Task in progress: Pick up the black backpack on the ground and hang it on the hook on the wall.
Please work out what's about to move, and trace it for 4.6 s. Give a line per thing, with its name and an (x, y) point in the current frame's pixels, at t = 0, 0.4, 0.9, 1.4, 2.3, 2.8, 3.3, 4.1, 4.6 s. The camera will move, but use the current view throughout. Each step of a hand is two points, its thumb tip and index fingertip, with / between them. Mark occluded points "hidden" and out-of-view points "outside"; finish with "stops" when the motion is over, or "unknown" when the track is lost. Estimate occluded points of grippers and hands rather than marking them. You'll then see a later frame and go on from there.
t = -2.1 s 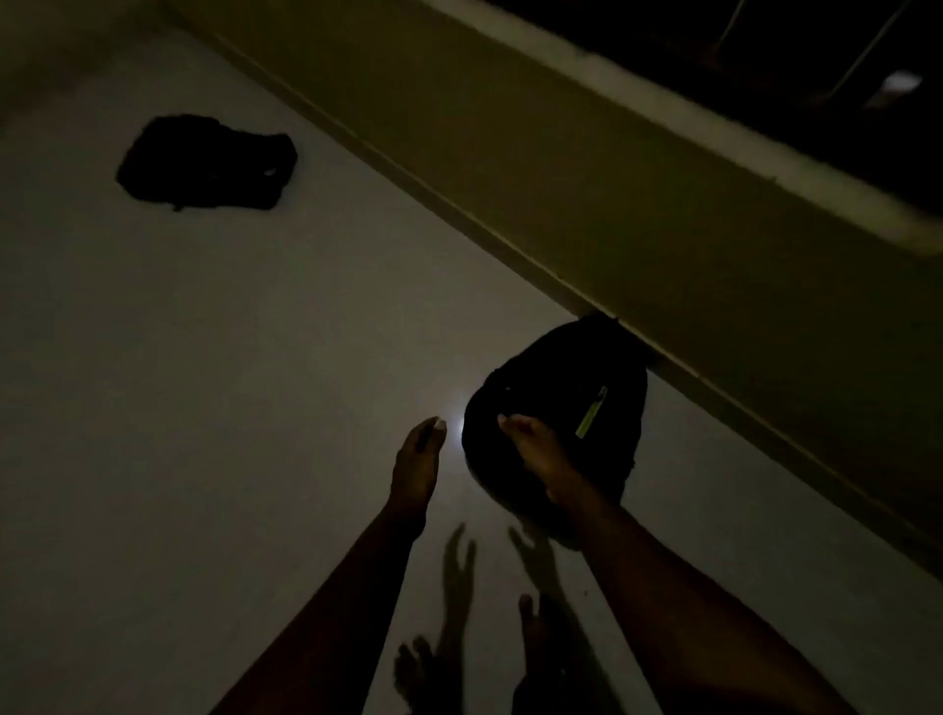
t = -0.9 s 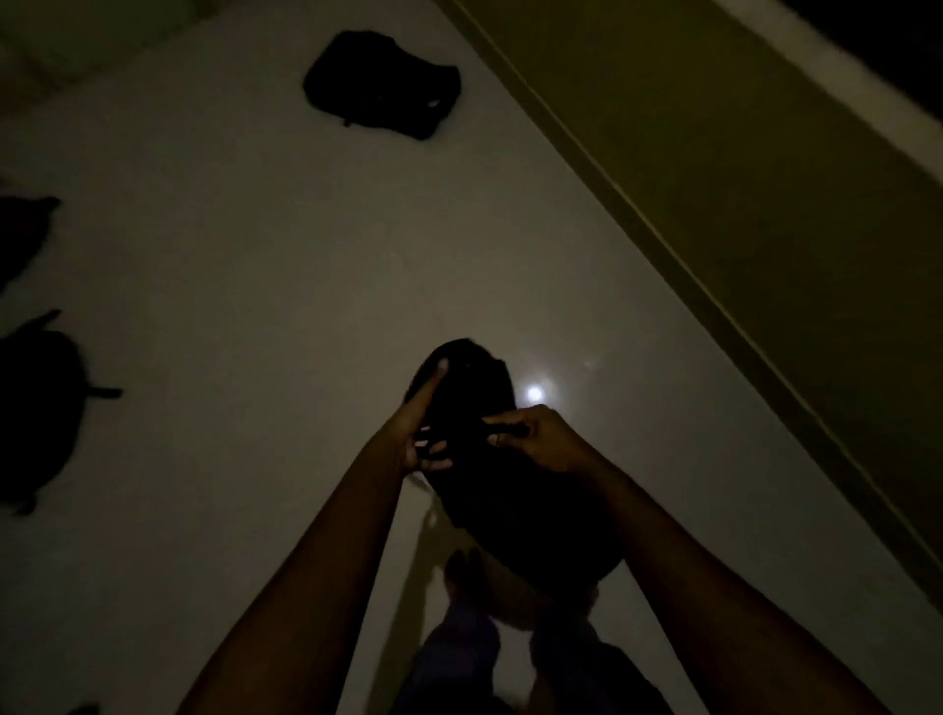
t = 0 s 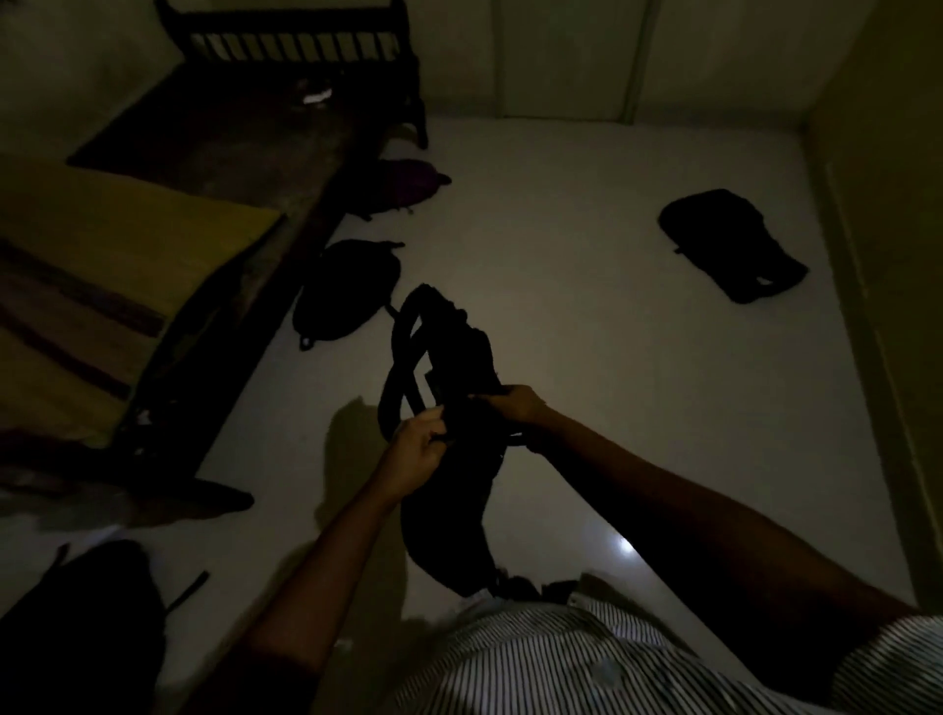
black backpack with green zipper stripe: (454, 450) (393, 376) (411, 215) (399, 208) (448, 322) (382, 270) (363, 183) (572, 119) (718, 91)
plain black backpack: (348, 290) (348, 290) (348, 290) (348, 290) (348, 290) (355, 290) (334, 210) (534, 126) (673, 85)
left hand: (454, 437)/(466, 426) (387, 277)/(389, 295) (394, 177)/(394, 177) (388, 175)/(397, 181) (370, 302)/(378, 288) (347, 246)/(353, 239) (325, 141)/(335, 141) (544, 52)/(550, 49) (707, 15)/(709, 18)
right hand: (464, 393)/(480, 402) (394, 320)/(411, 339) (394, 158)/(423, 196) (413, 169)/(407, 186) (402, 312)/(406, 307) (369, 249)/(374, 265) (346, 157)/(338, 140) (563, 58)/(571, 74) (746, 26)/(736, 27)

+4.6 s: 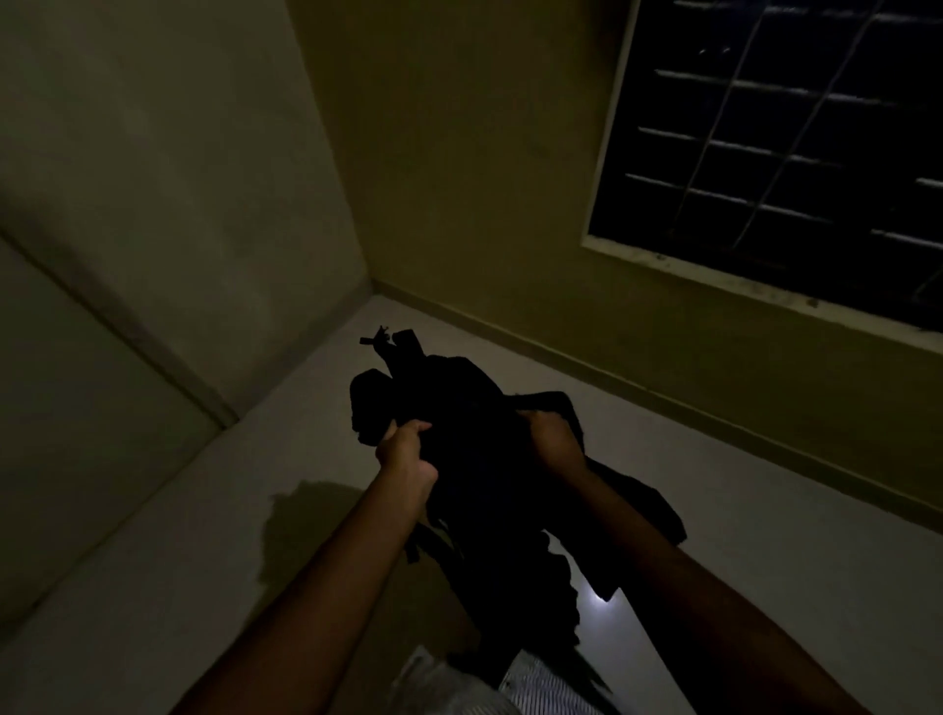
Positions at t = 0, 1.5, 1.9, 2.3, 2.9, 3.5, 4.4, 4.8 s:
black backpack with green zipper stripe: (516, 457) (386, 294) stops
plain black backpack: (464, 509) (297, 302) (280, 285) (274, 242) (258, 187) (180, 31) outside outside
left hand: (430, 428)/(406, 409) (277, 222)/(281, 233) (263, 200)/(274, 209) (249, 188)/(255, 191) (216, 91)/(225, 104) outside outside outside
right hand: (525, 414)/(508, 421) (285, 231)/(295, 238) (286, 228)/(296, 246) (275, 175)/(279, 198) (251, 110)/(246, 111) outside outside outside

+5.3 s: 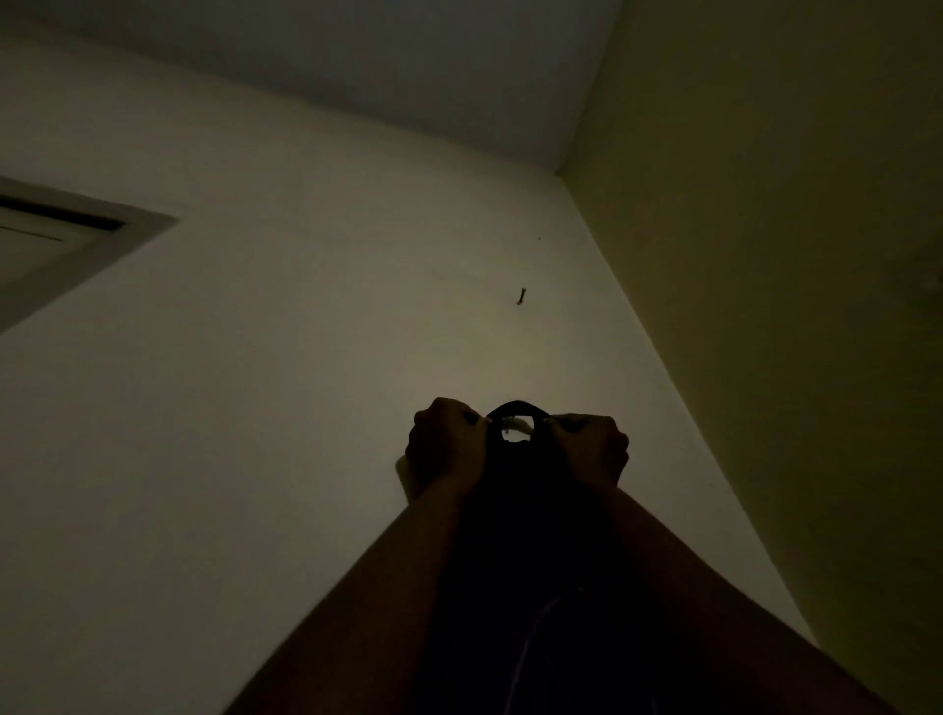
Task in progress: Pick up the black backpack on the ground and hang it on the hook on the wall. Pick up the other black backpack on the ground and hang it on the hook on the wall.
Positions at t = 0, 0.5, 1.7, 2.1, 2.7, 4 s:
plain black backpack: (538, 597) (543, 617) hidden hidden hidden hidden
left hand: (487, 414)/(483, 428) (491, 434)/(489, 439) unknown
right hand: (551, 418)/(553, 417) (545, 451)/(547, 450) unknown

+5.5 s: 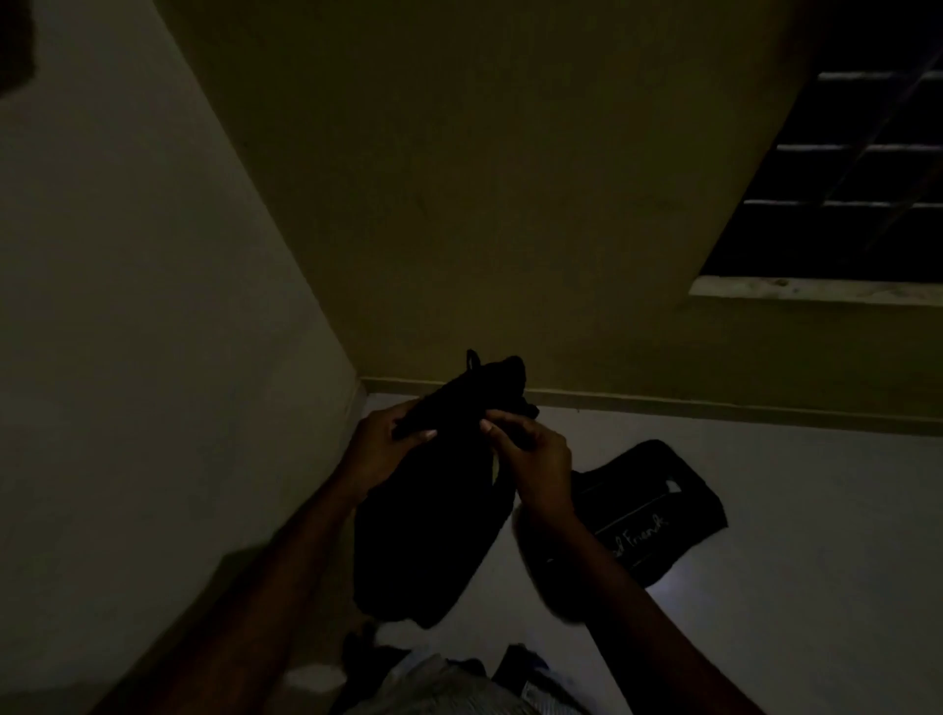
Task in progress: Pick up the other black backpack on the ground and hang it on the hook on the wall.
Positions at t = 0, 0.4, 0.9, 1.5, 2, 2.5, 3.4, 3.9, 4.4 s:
black backpack with green zipper stripe: (439, 501) (465, 464) (498, 493) (326, 156) outside outside outside outside outside
left hand: (432, 428)/(428, 396) (451, 418)/(454, 379) (442, 398)/(440, 388) outside/(297, 3) outside unknown
right hand: (484, 422)/(485, 413) (517, 404)/(516, 414) (463, 381)/(464, 388) (303, 2)/(327, 22) outside unknown

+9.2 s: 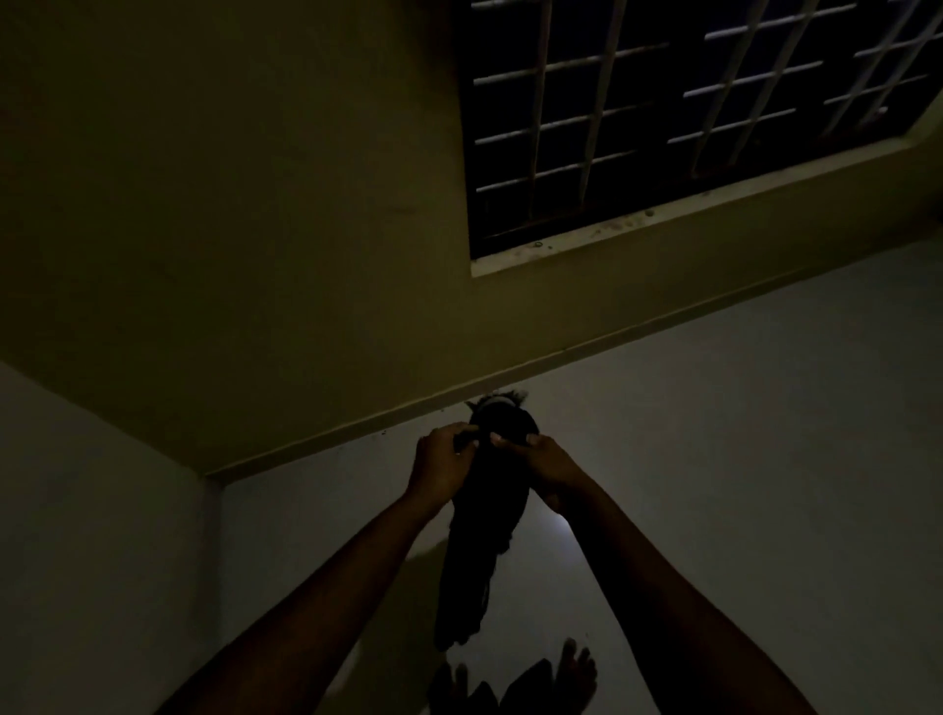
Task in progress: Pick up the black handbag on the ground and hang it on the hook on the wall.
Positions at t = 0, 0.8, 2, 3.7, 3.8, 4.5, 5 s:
black "Good Friends" handbag: (480, 516) (563, 469) (493, 418) hidden hidden outside outside
left hand: (469, 436)/(475, 422) (561, 391)/(554, 399) (420, 306)/(432, 311) unknown
right hand: (491, 434)/(486, 434) (598, 414)/(592, 419) (456, 306)/(453, 305) unknown

